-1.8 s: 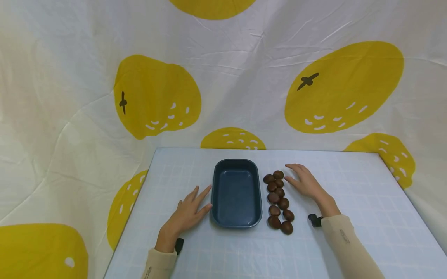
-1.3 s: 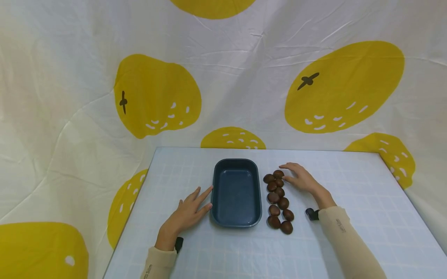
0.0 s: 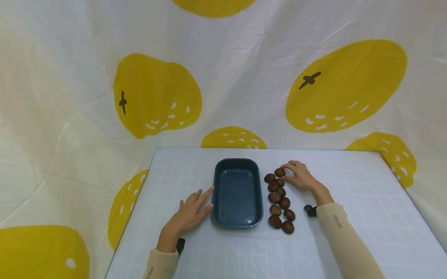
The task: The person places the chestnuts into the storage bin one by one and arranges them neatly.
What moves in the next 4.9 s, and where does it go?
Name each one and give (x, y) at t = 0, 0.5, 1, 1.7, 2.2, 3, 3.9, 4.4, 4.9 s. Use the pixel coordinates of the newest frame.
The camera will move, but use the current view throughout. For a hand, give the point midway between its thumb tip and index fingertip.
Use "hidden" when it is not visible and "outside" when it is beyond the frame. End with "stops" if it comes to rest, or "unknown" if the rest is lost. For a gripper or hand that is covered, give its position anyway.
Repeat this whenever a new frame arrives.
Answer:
brown chestnut: (280, 173) (281, 172) (279, 167) (267, 162) (252, 162) (229, 162) (225, 173) stops
right hand: (283, 175) (283, 173) (281, 169) (270, 165) (253, 164) (229, 164) (225, 174) stops

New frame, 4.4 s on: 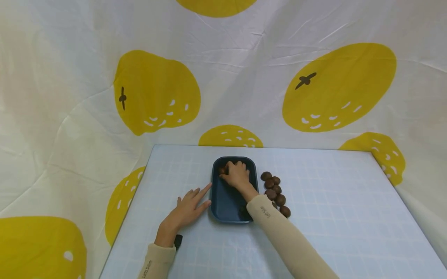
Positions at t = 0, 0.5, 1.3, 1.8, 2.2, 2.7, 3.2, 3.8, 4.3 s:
right hand: (222, 174) (222, 175) (225, 163) (239, 165) (259, 174) (279, 192) (288, 200) (283, 182) (279, 178)

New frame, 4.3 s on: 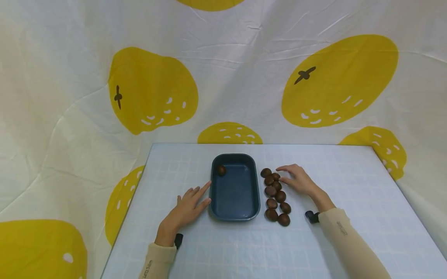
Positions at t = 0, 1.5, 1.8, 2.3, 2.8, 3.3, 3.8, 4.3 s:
brown chestnut: (276, 177) (278, 173) (277, 169) (267, 162) (245, 156) (228, 159) (221, 172) (220, 176)
right hand: (279, 175) (279, 175) (277, 171) (267, 164) (244, 158) (225, 161) (219, 176) (218, 179)

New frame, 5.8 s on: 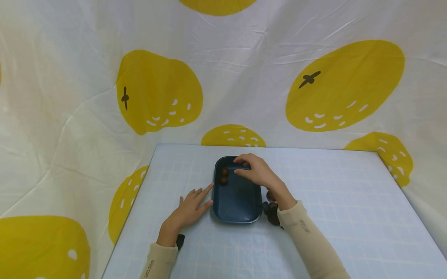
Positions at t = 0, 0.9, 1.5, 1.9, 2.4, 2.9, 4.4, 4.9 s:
right hand: (233, 168) (273, 177) (281, 184) (282, 189) (282, 191) (283, 191) (284, 189) (282, 185)

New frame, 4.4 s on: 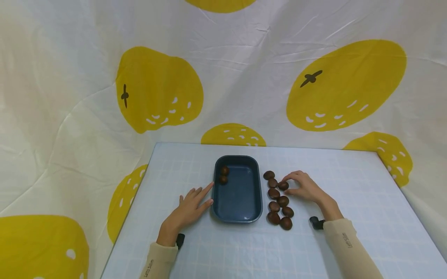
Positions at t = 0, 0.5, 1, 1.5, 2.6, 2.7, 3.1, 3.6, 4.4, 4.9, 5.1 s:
brown chestnut: (283, 185) (282, 181) (273, 177) (262, 173) (223, 173) (221, 177) (222, 184) (222, 188) stops
right hand: (284, 188) (282, 184) (273, 180) (262, 176) (222, 176) (221, 180) (221, 188) (222, 190) (229, 176) (248, 176) (258, 177)

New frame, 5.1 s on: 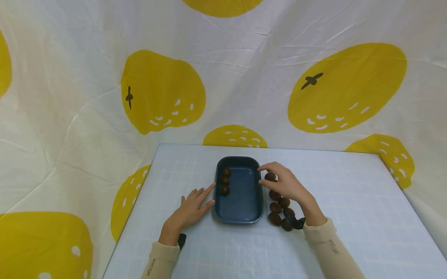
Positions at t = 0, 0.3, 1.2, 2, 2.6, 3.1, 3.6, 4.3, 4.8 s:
brown chestnut: (284, 202) (284, 202) (284, 202) (284, 202) (283, 201) (285, 200) (287, 198) (278, 192) (260, 183)
right hand: (259, 178) (271, 181) (288, 200) (286, 203) (285, 203) (288, 204) (290, 201) (281, 194) (262, 185)

